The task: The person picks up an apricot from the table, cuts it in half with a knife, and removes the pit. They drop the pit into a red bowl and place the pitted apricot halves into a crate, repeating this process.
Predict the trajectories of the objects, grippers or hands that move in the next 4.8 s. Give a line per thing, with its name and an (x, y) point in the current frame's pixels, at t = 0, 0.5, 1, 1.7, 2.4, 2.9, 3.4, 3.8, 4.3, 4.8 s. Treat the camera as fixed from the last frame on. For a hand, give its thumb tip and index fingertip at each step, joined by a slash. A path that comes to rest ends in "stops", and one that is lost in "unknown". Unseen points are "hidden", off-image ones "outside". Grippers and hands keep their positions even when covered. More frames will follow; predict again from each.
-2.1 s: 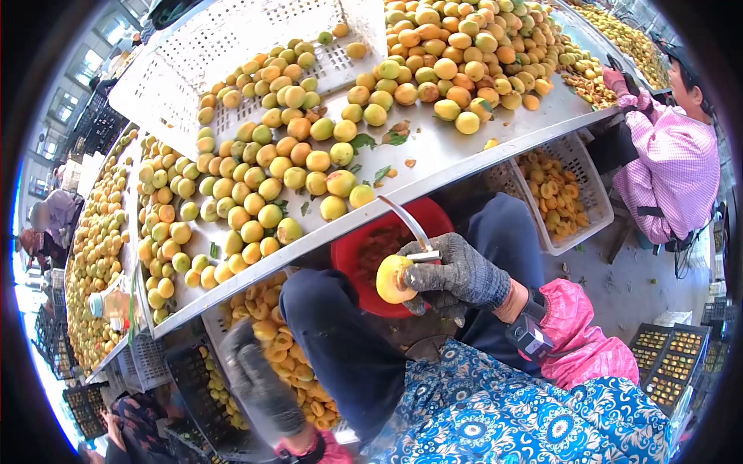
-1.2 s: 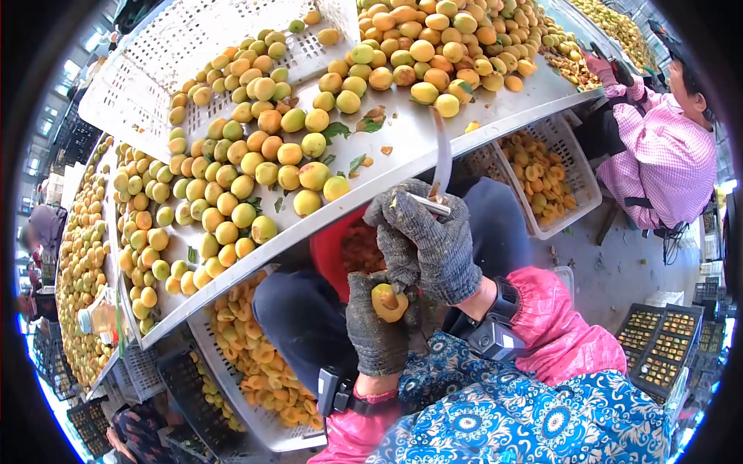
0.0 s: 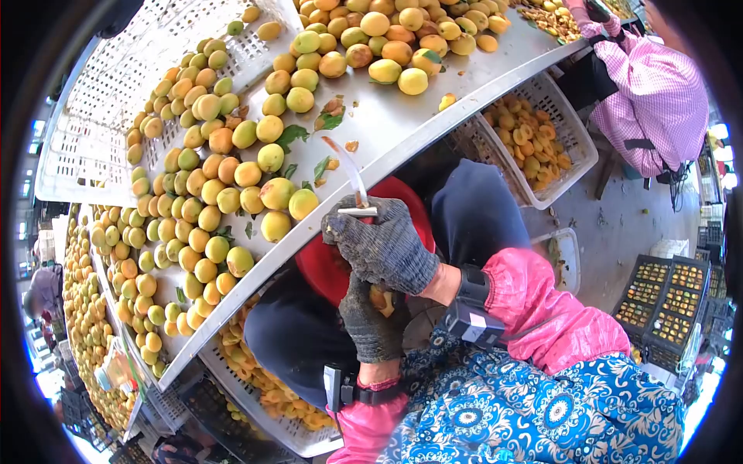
curved pitting knife: (362, 206) (384, 192) (350, 266) (354, 277) (329, 253) (346, 305) (388, 299) (408, 286) (396, 277) (395, 281)
yellow apricot half: (382, 300) (388, 298) (330, 278) hidden hidden hidden hidden hidden hidden hidden
yellow-green apricot: (193, 285) (193, 285) (193, 285) (193, 285) (161, 299) (298, 292) (356, 297) (367, 292) (347, 284) (357, 277)
left hand: (398, 285)/(377, 271) (407, 277)/(379, 258) (294, 276)/(330, 257) (204, 367)/(201, 362) (152, 298)/(171, 291) (284, 317)/(298, 267) (358, 324)/(344, 266) (397, 313)/(355, 266) (380, 311)/(352, 265) (377, 287)/(345, 264)
right hand: (325, 223)/(326, 228) (358, 194)/(354, 219) (336, 280)/(330, 258) (354, 289)/(352, 267) (336, 276)/(327, 263) (350, 326)/(336, 295) (387, 324)/(369, 273) (413, 312)/(404, 288) (405, 297)/(393, 269) (394, 303)/(375, 258)

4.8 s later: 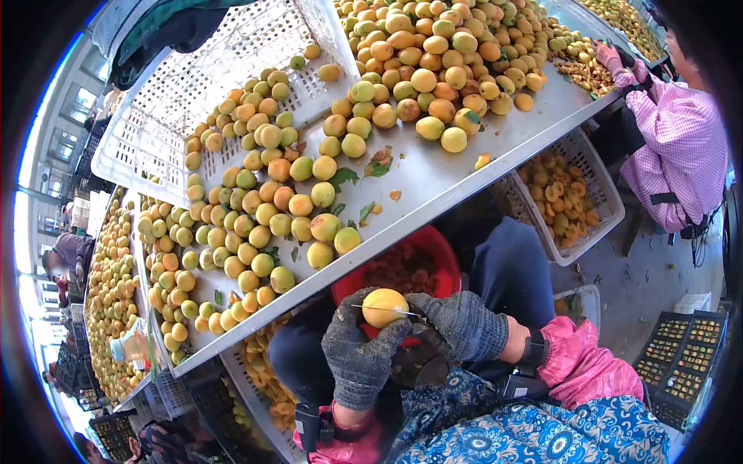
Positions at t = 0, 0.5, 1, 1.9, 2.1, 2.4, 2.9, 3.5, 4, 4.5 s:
curved pitting knife: (416, 316) (415, 315) (431, 315) (401, 312) (400, 302) (402, 314) (393, 321) (395, 299) (425, 264) (435, 277)
yellow-green apricot: (384, 307) (380, 303) (373, 308) (388, 311) (383, 304) (388, 306) (383, 313) (379, 299) (399, 282) (407, 300)
yellow apricot half: hidden hidden hidden hidden hidden hidden hidden hidden (379, 316) (287, 391)
left hand: (399, 318)/(376, 296) (390, 311)/(384, 296) (392, 320)/(365, 296) (360, 297)/(387, 288) (355, 297)/(382, 289) (376, 300)/(387, 294) (366, 307)/(377, 303) (361, 301)/(378, 306) (383, 306)/(377, 292) (278, 376)/(288, 362)
right hand: (412, 334)/(402, 295) (409, 331)/(397, 278) (421, 334)/(411, 290) (385, 324)/(381, 299) (380, 312)/(375, 297) (387, 318)/(382, 291) (380, 326)/(377, 301) (374, 309)/(376, 296) (413, 265)/(391, 280) (423, 290)/(401, 299)

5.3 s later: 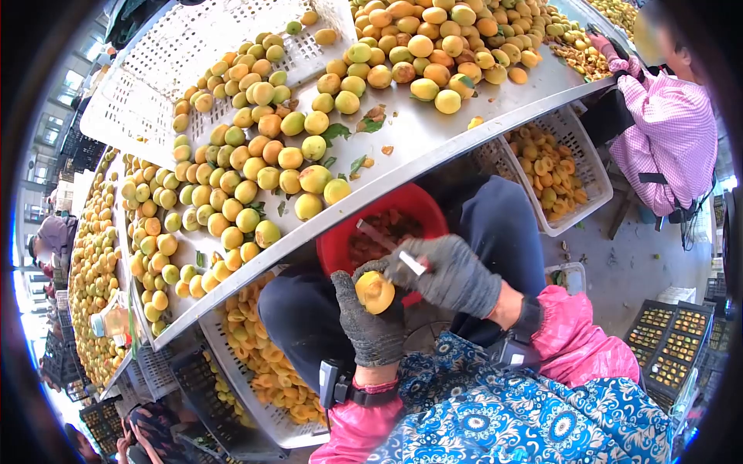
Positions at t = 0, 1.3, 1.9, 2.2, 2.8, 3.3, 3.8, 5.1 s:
curved pitting knife: (407, 259) (402, 205) (413, 195) (420, 189) (399, 222) (388, 267) (396, 235) (389, 208)
yellow-green apricot: (375, 291) (418, 302) (424, 290) (439, 289) (364, 261) (361, 268) (239, 327) hidden
yellow apricot: (291, 181) (291, 181) (291, 181) (291, 181) (291, 181) (291, 181) (291, 181) (299, 168)
left hand: (335, 280)/(366, 266) (433, 287)/(419, 268) (426, 275)/(413, 257) (414, 261)/(408, 254) (335, 251)/(361, 240) (343, 264)/(368, 251) (240, 320)/(240, 303) (300, 168)/(296, 154)
right hand: (393, 270)/(389, 261) (377, 218)/(374, 236) (402, 198)/(382, 213) (404, 185)/(391, 203) (375, 244)/(374, 240) (375, 274)/(370, 257) (356, 264)/(359, 260) (385, 225)/(388, 214)

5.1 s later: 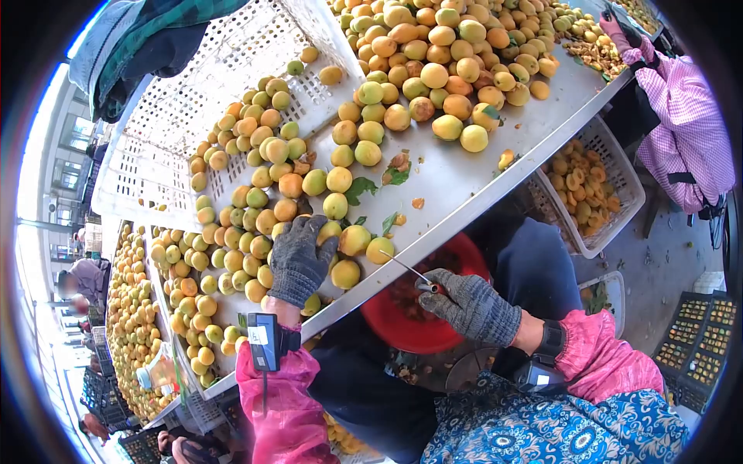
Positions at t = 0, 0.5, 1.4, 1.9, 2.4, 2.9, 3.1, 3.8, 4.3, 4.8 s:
curved pitting knife: (426, 282) (442, 273) (472, 326) (479, 327) (474, 336) (464, 334) (462, 341) (457, 344) (450, 333) (458, 343)
yellow apricot: (329, 233) (336, 236) (428, 309) (441, 325) (426, 341) (420, 335) (413, 333) (423, 332) (419, 325) (431, 343)
left hand: (329, 238)/(323, 224) (339, 249)/(338, 227) (429, 338)/(427, 294) (464, 354)/(436, 311) (444, 365)/(426, 327) (439, 365)/(431, 334) (433, 361)/(426, 333) (449, 355)/(429, 327) (443, 337)/(410, 316) (433, 364)/(428, 336)
right hand: (424, 303)/(426, 286) (437, 297)/(429, 284) (466, 346)/(453, 303) (483, 352)/(461, 339) (493, 357)/(465, 355) (484, 362)/(456, 349) (468, 369)/(444, 340) (455, 364)/(457, 336) (452, 348)/(454, 326) (453, 374)/(439, 338)

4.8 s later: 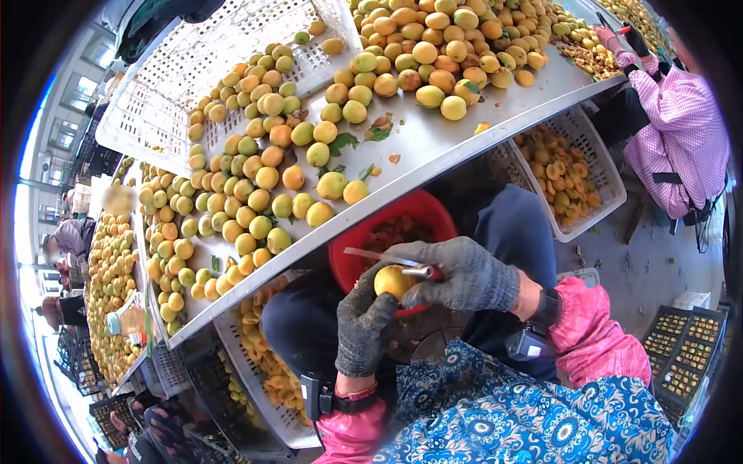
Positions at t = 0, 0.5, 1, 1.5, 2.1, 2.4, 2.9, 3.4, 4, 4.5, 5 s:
curved pitting knife: (416, 268) (376, 296) (387, 265) (386, 273) (397, 292) (404, 276) (428, 245) (452, 224) (400, 243) (413, 221) (374, 273)
yellow apricot: (392, 283) (374, 292) (373, 282) (373, 274) (377, 289) (378, 284) (386, 300) (415, 311) (429, 314) (428, 306) (430, 321)
left hand: (390, 294)/(388, 270) (369, 285)/(364, 273) (361, 281)/(366, 268) (361, 268)/(365, 255) (344, 279)/(381, 273) (338, 282)/(375, 268) (344, 284)/(385, 278) (379, 286)/(411, 287) (449, 309)/(427, 281) (445, 300)/(420, 275) (411, 296)/(423, 284)
right hand: (408, 300)/(397, 263) (368, 313)/(356, 285) (369, 287)/(373, 262) (380, 295)/(371, 273) (396, 297)/(387, 284) (401, 294)/(396, 278) (408, 263)/(401, 271) (423, 225)/(408, 248) (379, 261)/(378, 267) (392, 235)/(383, 243) (368, 299)/(366, 296)

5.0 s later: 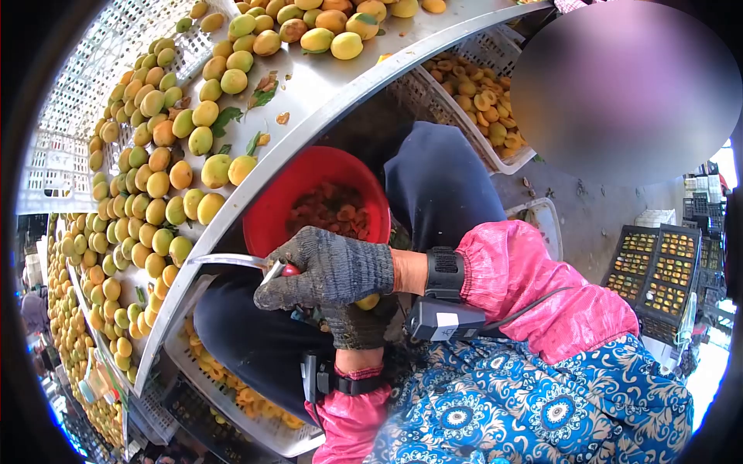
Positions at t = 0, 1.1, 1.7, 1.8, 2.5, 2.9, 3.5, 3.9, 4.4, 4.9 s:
curved pitting knife: (269, 267) (300, 252) (313, 318) (317, 308) (393, 208) (339, 311) (282, 396) (332, 337) (343, 268) (347, 241)
yellow apricot: (367, 300) (362, 304) (356, 311) (354, 313) (344, 323) (233, 455) (246, 441) (306, 355) (314, 283) (311, 277)
left hand: (335, 278)/(347, 258) (329, 277)/(345, 254) (358, 295)/(342, 277) (355, 291)/(340, 273) (298, 289)/(333, 286) (199, 454)/(218, 442) (205, 441)/(228, 427) (267, 368)/(299, 323) (299, 296)/(315, 276) (289, 279)/(306, 263)
right hand: (267, 305)/(271, 297) (282, 286)/(296, 292) (313, 356)/(315, 336) (317, 355)/(319, 339) (346, 253)/(318, 255) (315, 283)/(294, 327) (276, 422)/(270, 410) (316, 361)/(298, 328) (320, 284)/(318, 272) (323, 251)/(318, 252)

